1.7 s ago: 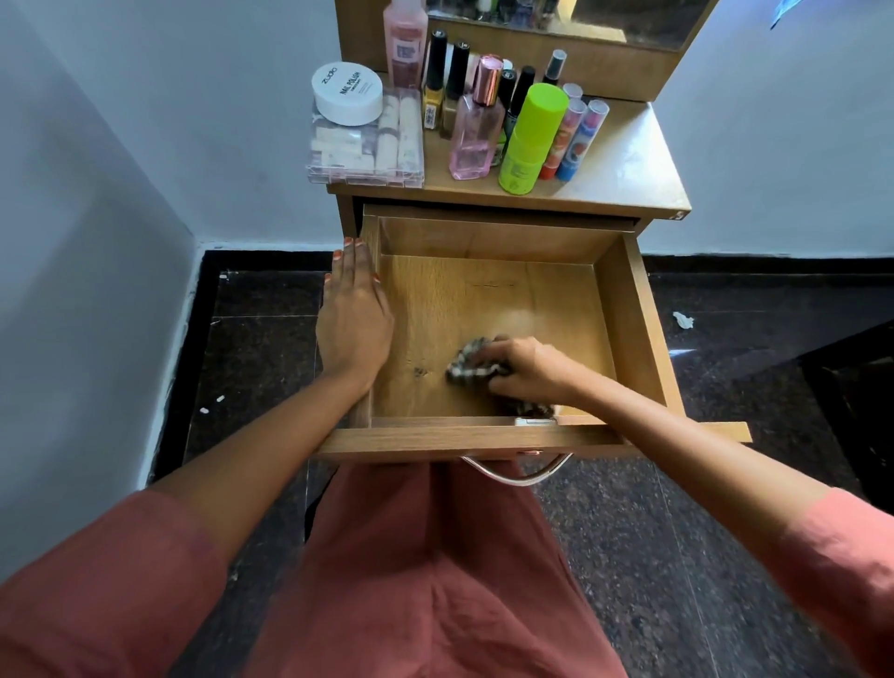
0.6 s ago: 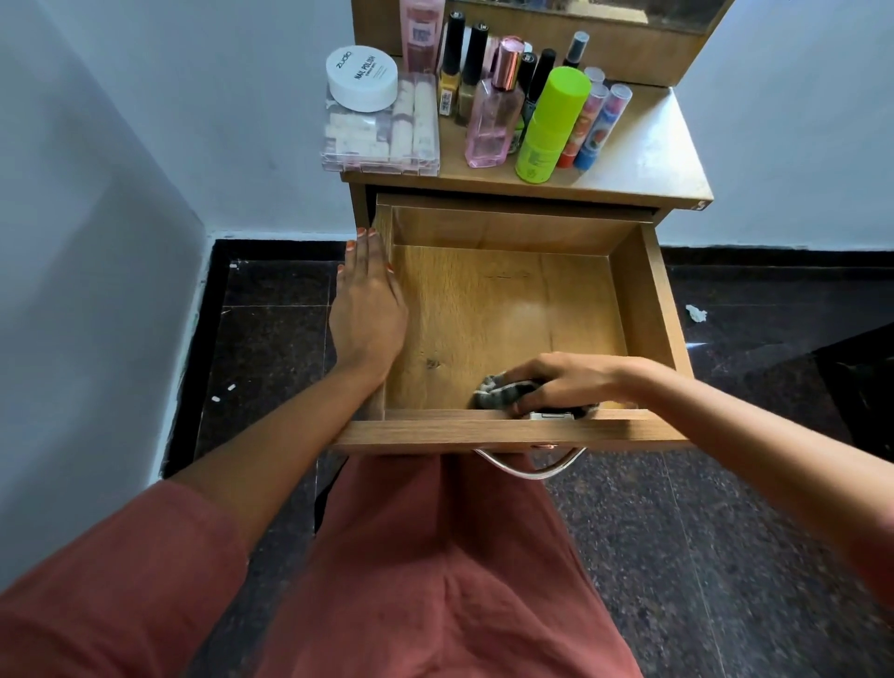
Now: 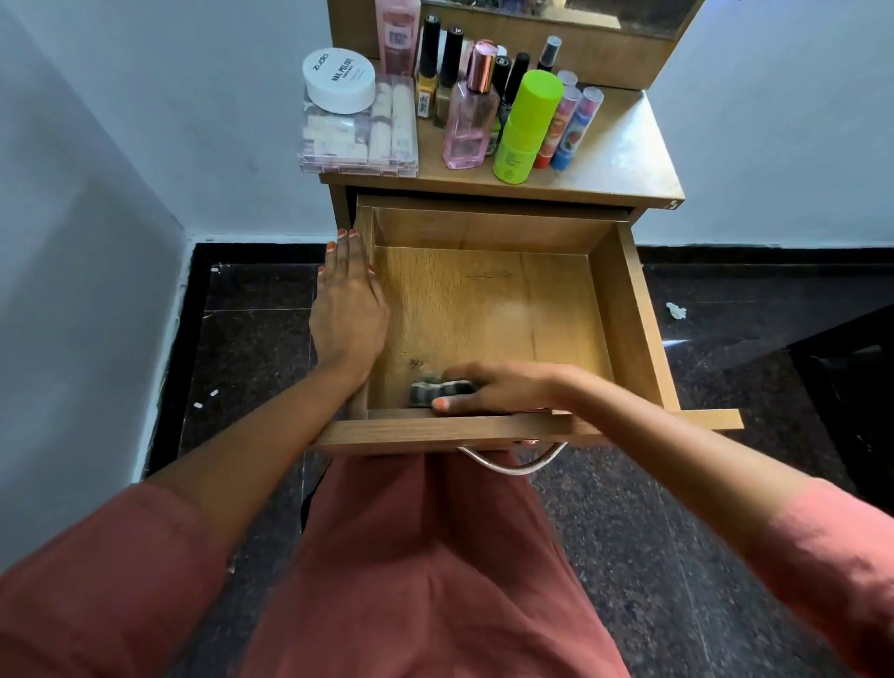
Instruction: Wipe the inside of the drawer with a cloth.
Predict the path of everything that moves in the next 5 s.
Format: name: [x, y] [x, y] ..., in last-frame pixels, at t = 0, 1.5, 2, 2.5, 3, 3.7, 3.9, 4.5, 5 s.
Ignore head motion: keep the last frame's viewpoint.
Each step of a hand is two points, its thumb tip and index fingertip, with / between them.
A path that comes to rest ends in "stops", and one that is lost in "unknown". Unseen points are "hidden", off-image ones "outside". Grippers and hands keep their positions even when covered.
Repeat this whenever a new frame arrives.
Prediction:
checkered cloth: [444, 391] [585, 381] [622, 346] [606, 277] [617, 330] [601, 258] [613, 298] [618, 317] [602, 249]
right hand: [434, 400]/[437, 409] [551, 370]/[551, 372] [631, 389]/[622, 374] [603, 318]/[596, 300] [607, 359]/[608, 350] [590, 301]/[583, 274] [606, 339]/[591, 315] [609, 352]/[608, 342] [581, 286]/[571, 259]

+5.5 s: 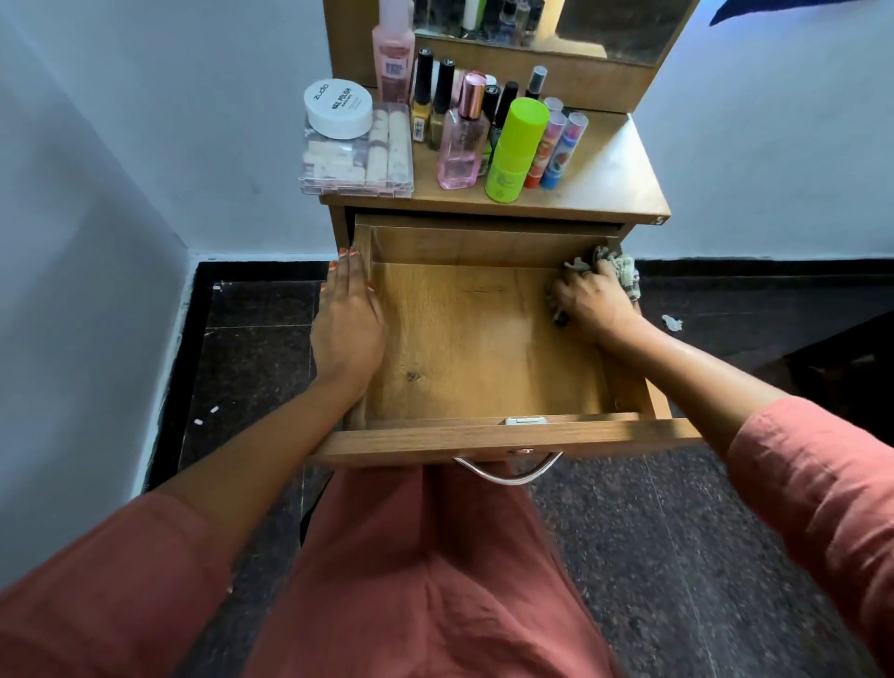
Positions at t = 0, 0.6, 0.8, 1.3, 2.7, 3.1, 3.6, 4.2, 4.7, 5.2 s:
checkered cloth: [603, 274] [572, 278] [545, 266] [462, 256] hidden [540, 260] [419, 261] [388, 252] [389, 259] [389, 260]
right hand: [561, 299]/[557, 279] [586, 269]/[607, 263] [561, 267]/[596, 259] [463, 269]/[481, 248] unknown

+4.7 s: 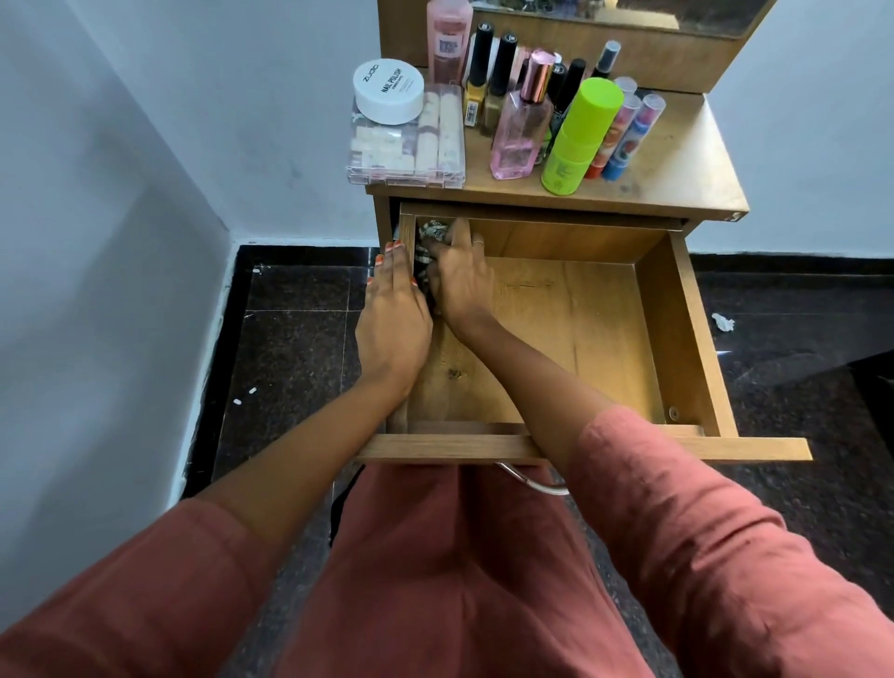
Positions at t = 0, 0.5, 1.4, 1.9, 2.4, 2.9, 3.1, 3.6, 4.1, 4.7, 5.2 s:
checkered cloth: [432, 252] [432, 253] [526, 263] [479, 272] [438, 268] [433, 297] [438, 353] [434, 283] [428, 380] [433, 394] [426, 400]
right hand: [439, 260]/[431, 241] [435, 265]/[429, 246] [516, 275]/[516, 263] [438, 261]/[440, 246] [438, 255]/[436, 232] [433, 290]/[421, 270] [434, 333]/[423, 323] [437, 273]/[427, 244] [441, 384]/[420, 374] [460, 394]/[425, 401] [462, 400]/[422, 414]

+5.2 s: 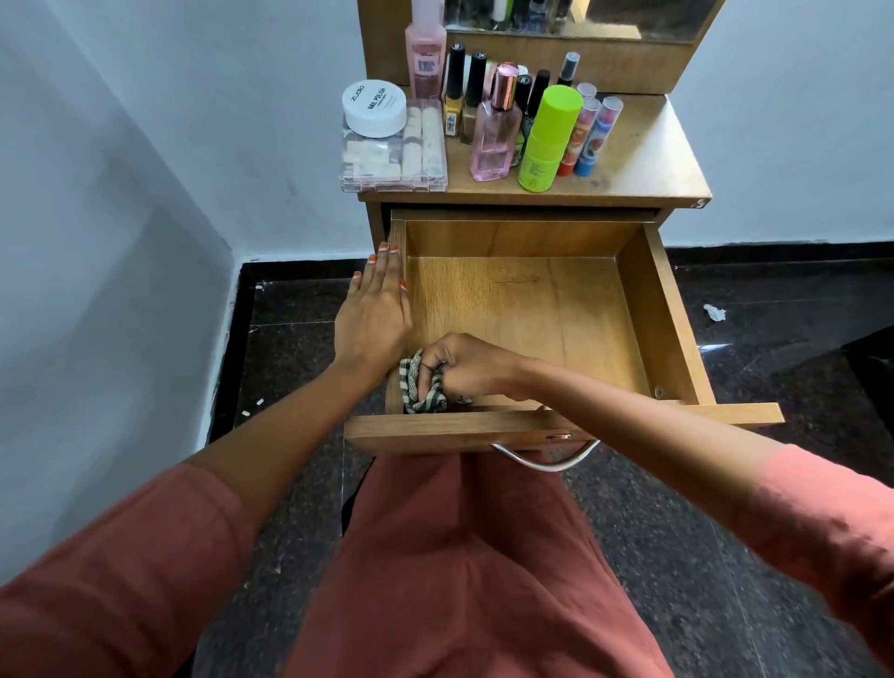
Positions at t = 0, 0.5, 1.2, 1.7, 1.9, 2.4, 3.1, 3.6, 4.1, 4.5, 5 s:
checkered cloth: [423, 384] [429, 375] [438, 393] [516, 390] [471, 390] [607, 381] [621, 380] [602, 383] [618, 379] [606, 353] [744, 304]
right hand: [457, 384]/[420, 397] [454, 365]/[422, 371] [457, 397]/[418, 406] [531, 386]/[490, 410] [490, 390]/[451, 405] [635, 396]/[601, 414] [662, 392]/[660, 403] [649, 385]/[622, 405] [678, 380]/[662, 403] [631, 358]/[616, 323] [737, 302]/[739, 250]

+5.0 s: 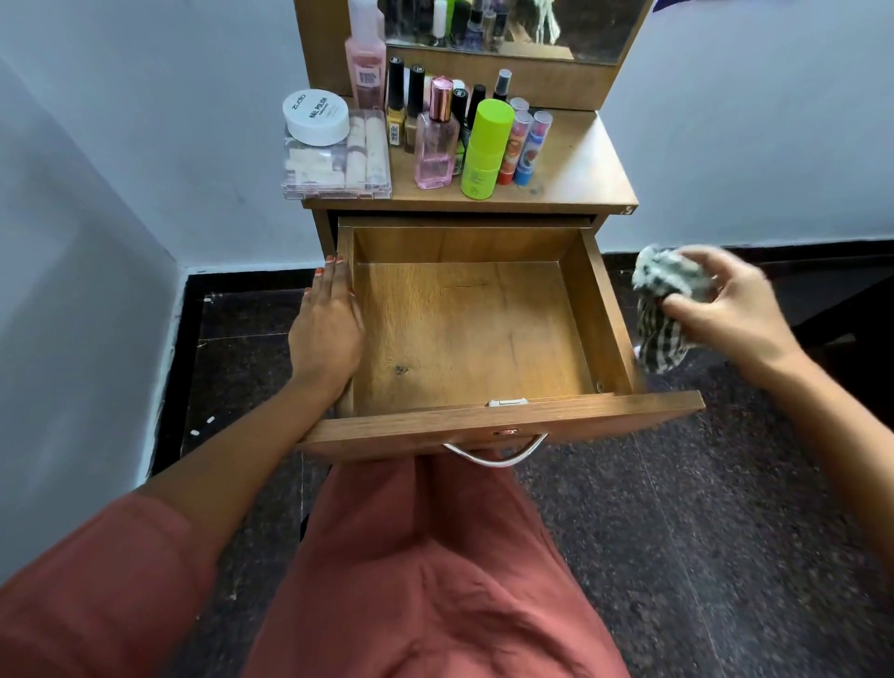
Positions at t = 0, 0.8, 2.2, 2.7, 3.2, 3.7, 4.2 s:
checkered cloth: [668, 301] [602, 319] [580, 244] [536, 232] [547, 232] [393, 233] [352, 237]
right hand: [662, 299]/[660, 251] [614, 345]/[596, 311] [580, 262]/[588, 236] [518, 244]/[526, 228] [540, 247]/[556, 232] [371, 248]/[379, 225] [345, 253]/[341, 236]

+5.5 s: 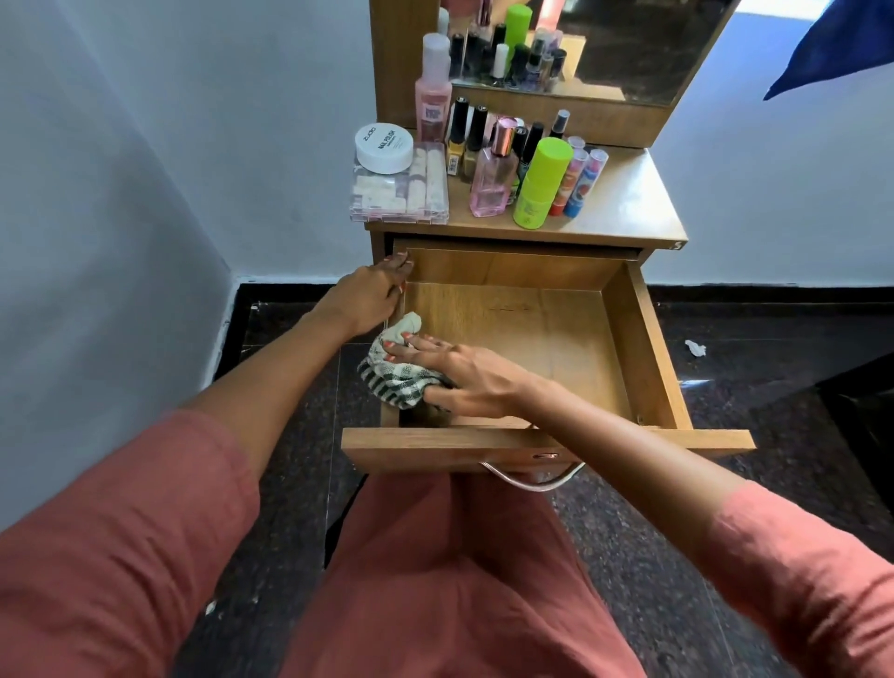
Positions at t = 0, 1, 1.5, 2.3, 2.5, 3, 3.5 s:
checkered cloth: [398, 366] [423, 412] [470, 370] [475, 346] [485, 350] [498, 315] [608, 264]
left hand: [399, 285]/[412, 256] [406, 288]/[407, 255] [400, 278]/[409, 249] [466, 302]/[491, 311] [469, 295]/[493, 313] [499, 264]/[506, 267] [611, 251]/[564, 215]
right hand: [423, 389]/[390, 343] [450, 422]/[434, 419] [474, 354]/[460, 350] [486, 331]/[492, 303] [496, 321]/[517, 295] [503, 319]/[509, 304] [611, 256]/[632, 211]

